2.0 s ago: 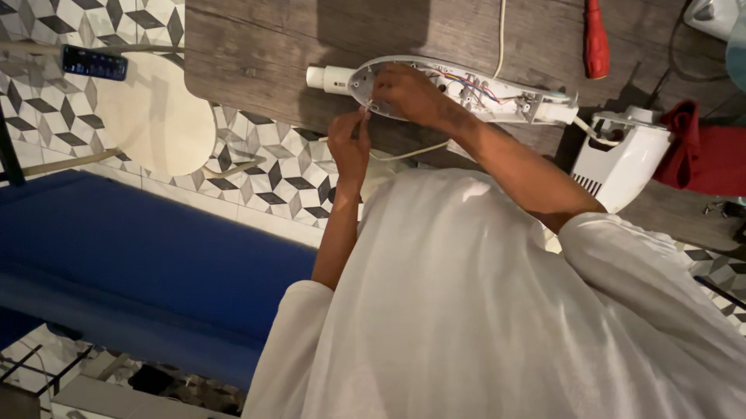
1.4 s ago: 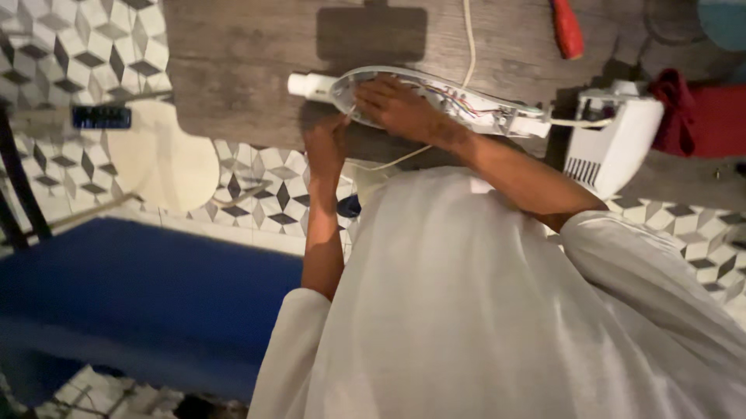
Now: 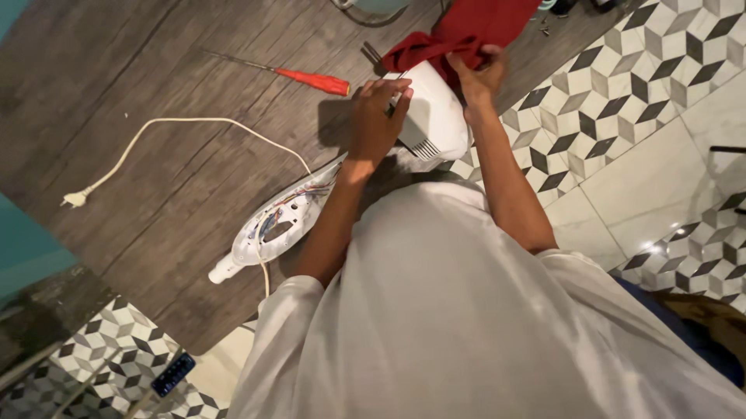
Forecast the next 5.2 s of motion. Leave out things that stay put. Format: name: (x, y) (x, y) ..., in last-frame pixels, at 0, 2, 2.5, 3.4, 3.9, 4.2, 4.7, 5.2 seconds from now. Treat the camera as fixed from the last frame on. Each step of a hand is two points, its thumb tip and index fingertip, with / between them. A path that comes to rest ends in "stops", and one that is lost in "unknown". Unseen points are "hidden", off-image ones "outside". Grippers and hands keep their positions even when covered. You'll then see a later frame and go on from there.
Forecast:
white fan column housing with wiring: (291, 212) (295, 205) (295, 196) (294, 194) (301, 208) (301, 208) (287, 201) (286, 190)
white fan motor housing: (429, 114) (413, 99) stops
red cloth: (472, 29) (292, 111) stops
teal oval panel with holes: hidden hidden hidden (575, 18) (352, 110) (278, 163) (185, 198) (225, 188)
left hand: (411, 91)/(409, 82) (340, 125)/(328, 110) (365, 125)/(362, 115) (366, 117)/(363, 118) (345, 168)/(327, 142) (275, 215)/(267, 200) (189, 236)/(188, 229) (215, 206)/(204, 198)

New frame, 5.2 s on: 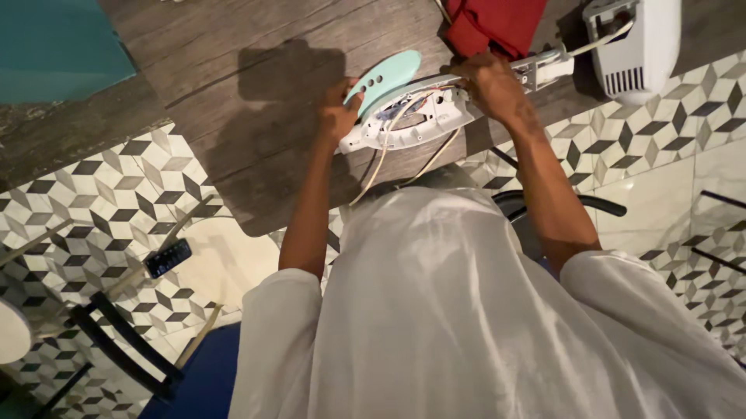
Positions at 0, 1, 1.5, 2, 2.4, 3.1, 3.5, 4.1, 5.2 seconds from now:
teal oval panel with holes: (386, 77) (399, 107) (406, 124) (406, 133) (410, 129) (406, 125) (403, 126) (408, 128) (412, 128)
left hand: (361, 93)/(356, 79) (378, 94)/(378, 115) (396, 124)/(384, 101) (395, 124)/(388, 110) (400, 126)/(395, 110) (392, 134)/(383, 103) (365, 140)/(362, 123) (373, 141)/(363, 120) (374, 141)/(366, 120)
right hand: (467, 89)/(454, 72) (461, 85)/(446, 70) (458, 84)/(448, 71) (458, 96)/(443, 76) (449, 109)/(434, 94) (434, 104)/(427, 87) (437, 102)/(427, 83) (438, 106)/(431, 87) (437, 108)/(420, 97)

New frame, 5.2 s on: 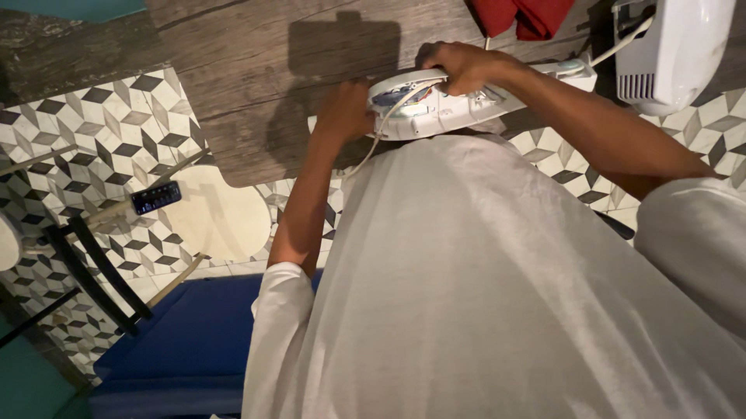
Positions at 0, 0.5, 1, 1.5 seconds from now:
right hand: (443, 91)/(428, 76) (445, 95)/(420, 78) (432, 102)/(409, 80) (424, 106)/(410, 80)

